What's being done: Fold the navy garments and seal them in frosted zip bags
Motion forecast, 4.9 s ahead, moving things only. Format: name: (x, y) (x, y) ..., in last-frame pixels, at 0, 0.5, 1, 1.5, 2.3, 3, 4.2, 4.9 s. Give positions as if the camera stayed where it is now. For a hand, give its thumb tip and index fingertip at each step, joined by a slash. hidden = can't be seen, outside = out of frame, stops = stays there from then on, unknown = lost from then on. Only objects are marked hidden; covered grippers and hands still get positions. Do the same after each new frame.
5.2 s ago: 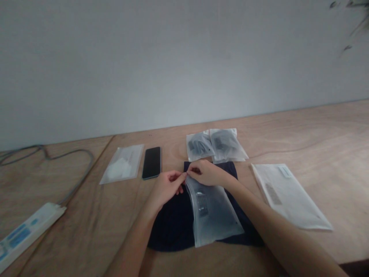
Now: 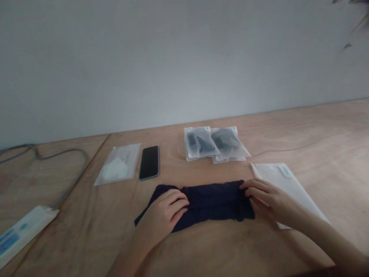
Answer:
navy garment: (202, 203) (193, 207) (198, 205) (214, 200) (230, 193) (230, 201) (202, 208) (202, 207)
frosted zip bag with label: (288, 192) (288, 192) (288, 192) (288, 192) (288, 192) (288, 192) (291, 197) (250, 204)
left hand: (185, 204)/(191, 204) (142, 229)/(137, 221) (156, 228)/(156, 225) (210, 228)/(216, 223) (232, 215)/(238, 211) (216, 213)/(219, 199) (180, 211)/(180, 205) (189, 209)/(183, 202)
right hand: (255, 195)/(246, 198) (191, 182)/(184, 183) (175, 177)/(170, 179) (204, 176)/(198, 179) (222, 167)/(223, 169) (237, 198)/(231, 184) (256, 183)/(257, 190) (225, 192)/(227, 201)

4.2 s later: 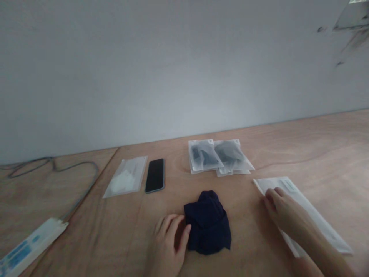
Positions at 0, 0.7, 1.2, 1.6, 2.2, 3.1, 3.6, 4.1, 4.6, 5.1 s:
navy garment: (208, 223) (208, 223) (212, 223) (190, 227) (210, 224) (208, 222) (203, 216) (210, 223) (226, 220) (228, 219)
frosted zip bag with label: (299, 214) (255, 220) (262, 224) (245, 215) (238, 219) (223, 206) (225, 205) (226, 222) (229, 222) (235, 225)
left hand: (187, 226)/(186, 219) (196, 224)/(189, 217) (205, 225)/(196, 213) (179, 226)/(178, 219) (209, 218)/(203, 210) (206, 215)/(204, 206) (204, 207)/(205, 205) (200, 215)/(199, 216) (225, 206)/(222, 208) (200, 186)/(199, 192)
right hand: (264, 198)/(266, 206) (231, 207)/(234, 216) (243, 212)/(233, 212) (239, 213)/(225, 214) (222, 218)/(218, 223) (225, 218)/(216, 203) (223, 235)/(220, 242) (234, 213)/(229, 199) (233, 216)/(227, 193) (216, 187)/(209, 185)

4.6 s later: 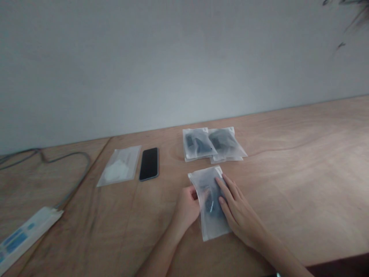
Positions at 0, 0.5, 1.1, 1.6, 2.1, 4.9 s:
navy garment: (216, 203) (218, 202) (221, 206) (218, 204) (212, 202) (210, 142)
frosted zip bag with label: (213, 203) (217, 204) (222, 208) (220, 206) (213, 205) (210, 141)
left hand: (215, 190)/(213, 192) (191, 173)/(191, 179) (199, 184)/(199, 190) (209, 238)/(210, 248) unknown
right hand: (222, 200)/(218, 178) (207, 174)/(201, 172) (201, 170)/(200, 175) (201, 167)/(201, 172) (211, 216)/(204, 193) unknown

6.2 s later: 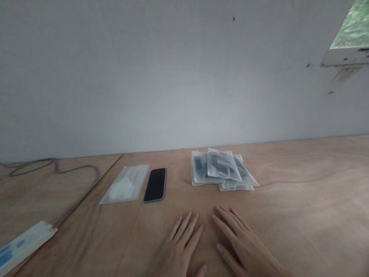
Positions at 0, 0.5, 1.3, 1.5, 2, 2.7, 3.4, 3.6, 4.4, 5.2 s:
navy garment: (222, 165) (221, 166) (228, 222) (229, 222) (230, 226) (228, 228) (225, 230) (224, 228) (214, 240) (244, 232)
frosted zip bag with label: (223, 165) (222, 165) (229, 225) (232, 226) (234, 229) (231, 234) (227, 235) (227, 234) (273, 237) (328, 239)
left hand: (201, 263)/(205, 224) (200, 265)/(205, 225) (204, 261)/(209, 267) (213, 262)/outside (226, 257)/(214, 273) (202, 198)/(199, 196) (213, 239)/(210, 239) (219, 231)/(213, 235) (201, 232)/(198, 216) (273, 275)/(272, 263)
right hand: (222, 245)/(213, 217) (219, 179)/(216, 163) (237, 272)/(223, 260) (240, 272)/(226, 272) outside outside (227, 227)/(220, 204) (228, 228)/(220, 204) (270, 241)/(255, 216) (266, 223)/(251, 218)

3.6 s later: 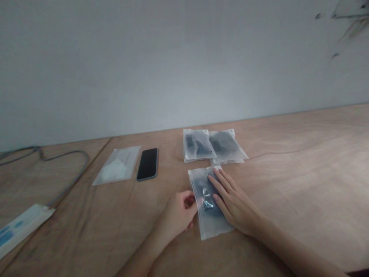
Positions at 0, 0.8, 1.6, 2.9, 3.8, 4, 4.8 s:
navy garment: (211, 197) (201, 207) (229, 199) (218, 213) (225, 210) (204, 213) (211, 210)
frosted zip bag with label: (212, 202) (254, 201) (301, 197) stops
left hand: (207, 200)/(202, 203) (190, 202)/(187, 189) (251, 228)/(252, 220) (187, 225)/(190, 215) (201, 224)/(207, 221) (159, 232)/(158, 227) (195, 209)/(201, 208)
right hand: (215, 197)/(208, 178) (252, 204)/(241, 185) (249, 190)/(237, 187) (206, 199)/(199, 183) (200, 186)/(197, 185) (173, 192)/(172, 192) (258, 188)/(251, 188)

